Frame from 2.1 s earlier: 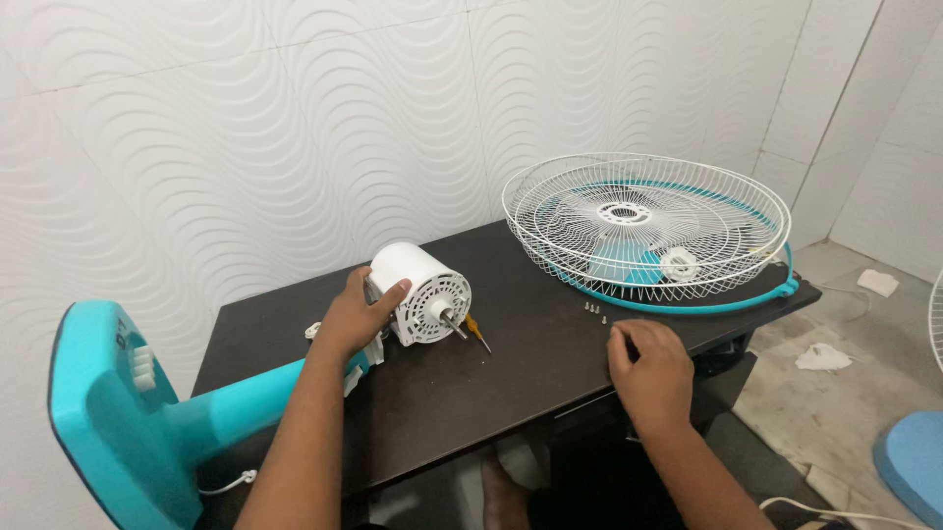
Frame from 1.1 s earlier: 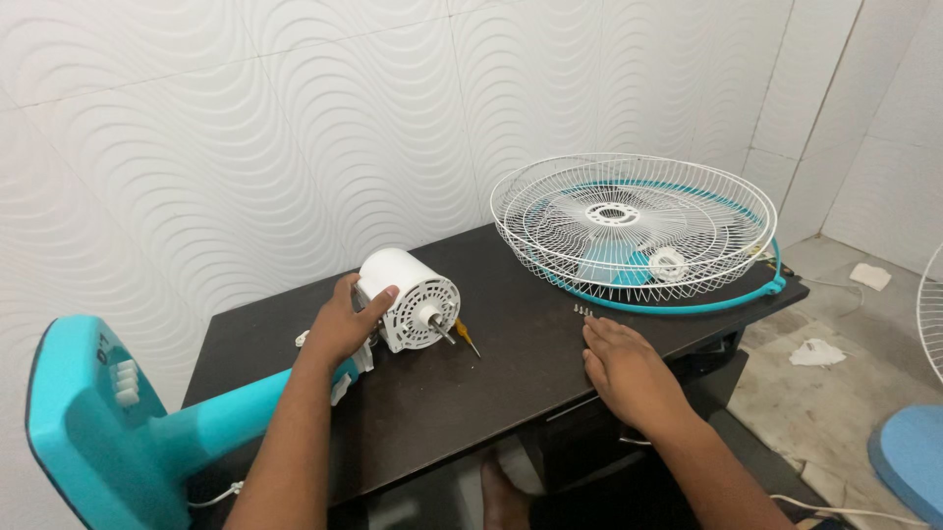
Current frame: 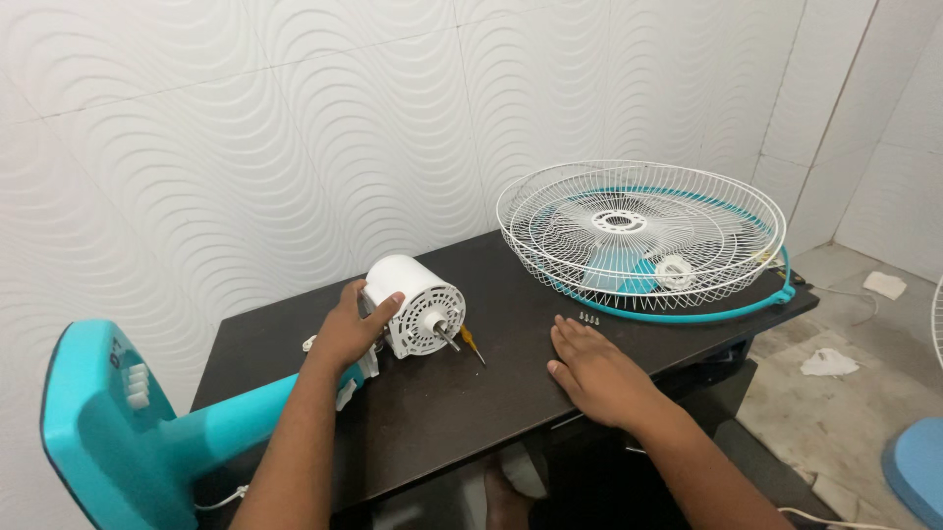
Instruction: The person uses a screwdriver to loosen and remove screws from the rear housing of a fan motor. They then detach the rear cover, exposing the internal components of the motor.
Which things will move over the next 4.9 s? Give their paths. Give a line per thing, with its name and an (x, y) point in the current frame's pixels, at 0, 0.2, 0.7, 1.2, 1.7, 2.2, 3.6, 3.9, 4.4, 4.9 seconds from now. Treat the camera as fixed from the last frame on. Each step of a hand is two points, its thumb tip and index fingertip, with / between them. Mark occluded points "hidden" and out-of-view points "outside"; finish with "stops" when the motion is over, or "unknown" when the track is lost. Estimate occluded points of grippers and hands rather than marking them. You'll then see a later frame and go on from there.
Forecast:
right hand: (552, 364)/(557, 327) (550, 364)/(560, 324) (546, 361)/(564, 320) (553, 358)/(567, 318) (555, 356)/(568, 316) (534, 356)/(554, 317) (519, 345)/(564, 311) (519, 345)/(564, 311) (537, 369)/(581, 332) (538, 363)/(591, 330)

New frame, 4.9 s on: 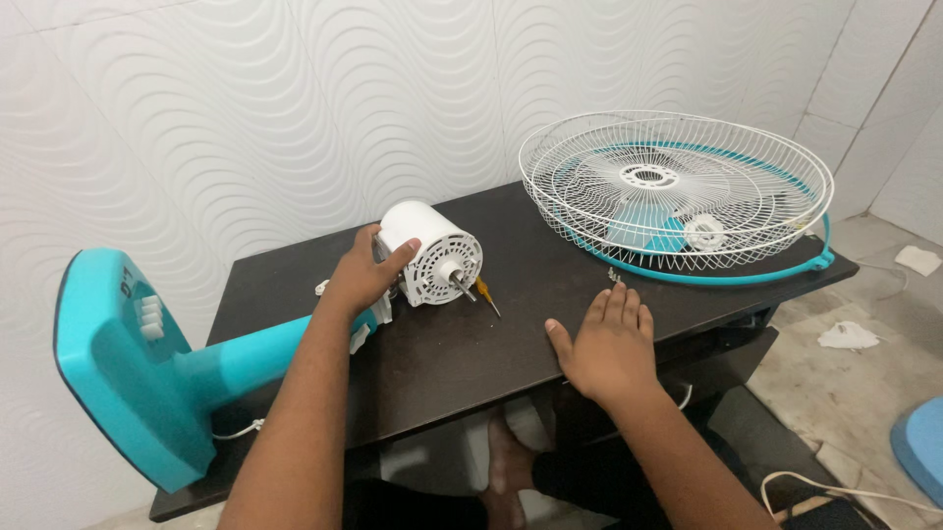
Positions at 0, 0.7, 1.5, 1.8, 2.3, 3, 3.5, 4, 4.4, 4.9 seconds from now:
yellow-handled screwdriver: (486, 294) (486, 294) (486, 294) (486, 294) (486, 294) (616, 297) (485, 296) (485, 296) (485, 296) (478, 290)
teal fan body with white motor: (284, 346) (284, 346) (284, 346) (284, 346) (284, 346) (284, 346) (284, 346) (275, 348) (266, 330) (270, 332)
right hand: (553, 322)/(610, 291) (551, 315)/(609, 282) (555, 320)/(603, 287) (555, 318)/(604, 283) (561, 320)/(595, 288) (564, 310)/(596, 276) (568, 317)/(595, 291) (538, 304)/(551, 319) (504, 298)/(493, 275) (479, 306)/(476, 280)

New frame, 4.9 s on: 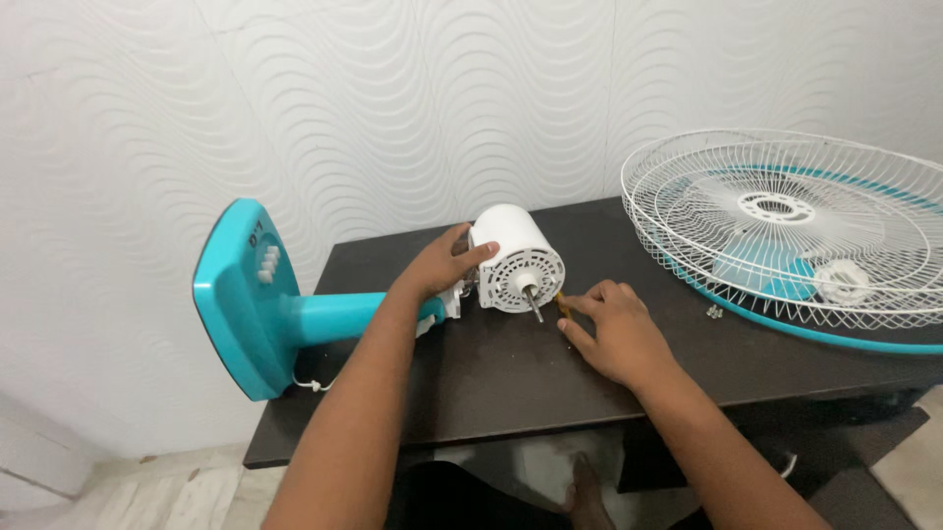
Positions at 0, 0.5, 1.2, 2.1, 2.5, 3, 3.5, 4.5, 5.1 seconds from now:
yellow-handled screwdriver: (564, 308) (586, 303) (568, 294) (568, 294) (568, 294) (568, 294) (568, 294) (568, 294) (593, 286)
round white vented motor cover: (525, 281) (532, 284) (499, 279) (518, 288) (532, 291) (525, 289) (524, 293) (530, 293) (532, 296)
left hand: (494, 248)/(469, 228) (502, 253)/(471, 232) (486, 242)/(477, 225) (480, 252)/(468, 236) (484, 242)/(469, 228) (492, 246)/(468, 229) (490, 248)/(474, 233) (506, 264)/(491, 233) (504, 263)/(491, 231)
right hand: (563, 324)/(564, 298) (600, 312)/(600, 294) (470, 294)/(491, 247) (479, 304)/(486, 283) (578, 256)/(566, 252) (530, 278)/(555, 258) (529, 283)/(558, 267) (609, 261)/(599, 277) (615, 278)/(628, 283)

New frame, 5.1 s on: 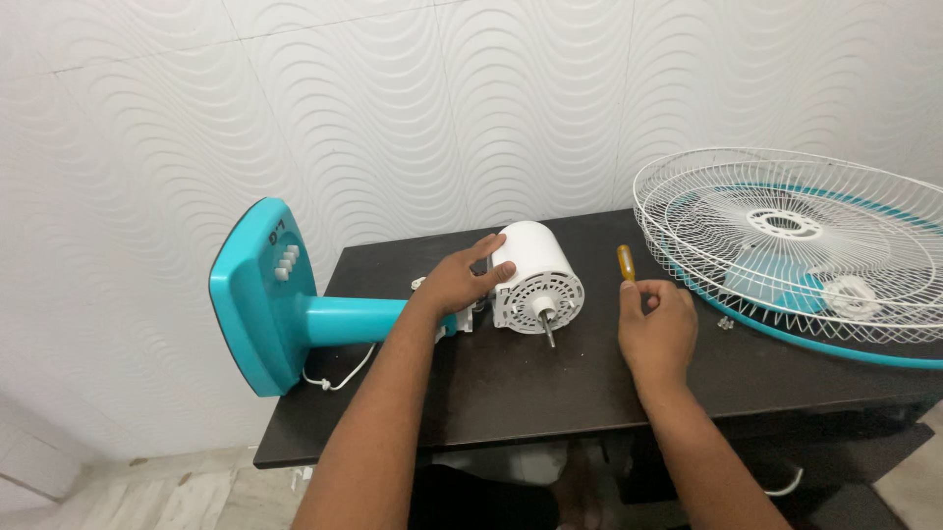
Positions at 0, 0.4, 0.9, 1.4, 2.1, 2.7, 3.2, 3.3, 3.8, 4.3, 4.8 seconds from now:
yellow-handled screwdriver: (612, 297) (630, 292) (618, 294) (629, 287) (626, 293) (615, 300) (596, 310) (599, 316) (591, 304) stops
left hand: (514, 270)/(500, 238) (515, 268)/(500, 237) (519, 270)/(500, 238) (517, 271)/(498, 239) (519, 270)/(498, 239) (518, 273)/(496, 240) (514, 280)/(496, 248) (520, 283)/(509, 251) (564, 317)/(550, 270) (569, 308)/(547, 263) (579, 302)/(549, 263)
right hand: (625, 288)/(636, 293) (613, 285)/(616, 286) (623, 289)/(603, 281) (638, 280)/(628, 286) (629, 290)/(623, 288) (609, 306)/(600, 297) (604, 325)/(605, 320) (602, 328)/(602, 319) (596, 321)/(594, 307) stops

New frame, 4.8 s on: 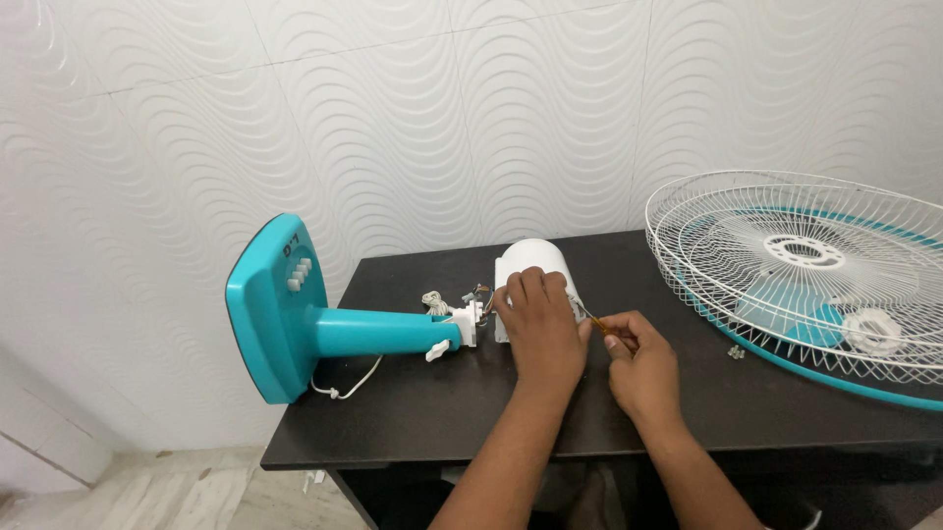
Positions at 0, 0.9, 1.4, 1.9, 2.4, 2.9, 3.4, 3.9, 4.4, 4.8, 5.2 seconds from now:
yellow-handled screwdriver: (603, 325) (620, 317) (612, 322) (642, 324) (622, 321) (629, 346) (614, 337) (608, 345) (596, 352) stops
round white vented motor cover: (561, 311) (560, 313) (546, 316) stops
left hand: (592, 321)/(562, 280) (583, 310)/(555, 272) (514, 318)/(508, 286) (496, 333)/(512, 288) (491, 336)/(484, 316) (499, 334)/(493, 313) (512, 348)/(502, 319) stops
right hand: (609, 337)/(602, 324) (628, 330)/(619, 311) (621, 335)/(619, 327) (653, 338)/(651, 329) (646, 326)/(647, 321) (617, 334)/(623, 338) (624, 328)/(622, 320) (607, 340)/(612, 337) (592, 355)/(599, 342) (591, 355)/(597, 343) (597, 348)/(602, 337)

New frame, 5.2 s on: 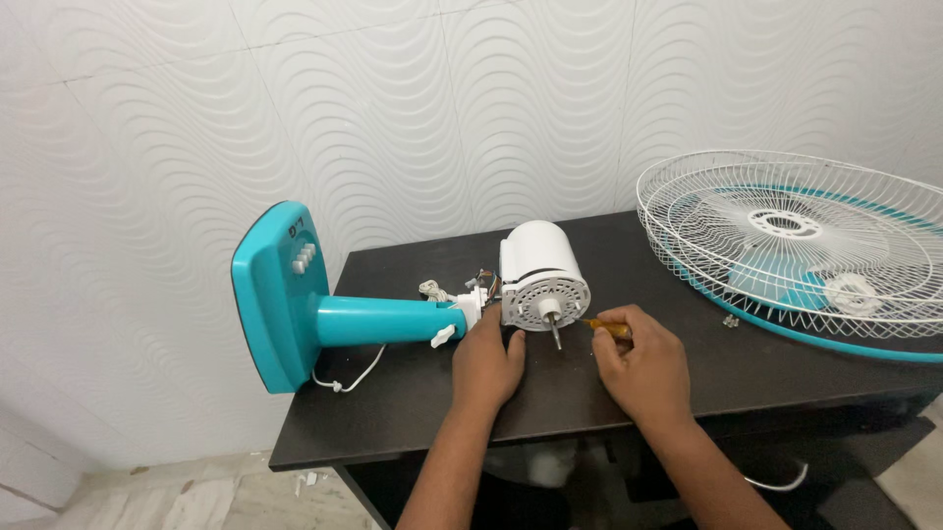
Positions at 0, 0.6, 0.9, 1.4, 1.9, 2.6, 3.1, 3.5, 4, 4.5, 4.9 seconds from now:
yellow-handled screwdriver: (601, 325) (612, 316) (603, 327) (604, 325) (598, 303) (574, 285) (594, 246) (583, 290) (592, 289) stops
round white vented motor cover: (547, 302) (548, 301) (546, 301) (548, 294) (542, 286) (536, 279) (534, 286) stops
left hand: (520, 333)/(504, 309) (518, 333)/(503, 308) (517, 331)/(504, 309) (513, 320)/(507, 306) (512, 310)/(519, 307) (504, 301)/(515, 300) stops
right hand: (600, 328)/(605, 317) (616, 309)/(616, 312) (597, 327)/(603, 317) (606, 330)/(608, 316) (602, 300)/(603, 292) (579, 278)/(577, 277) (579, 256)/(597, 271) (576, 293)/(573, 267) (585, 293)/(581, 282) (582, 299)/(587, 285) (585, 296)/(583, 274)

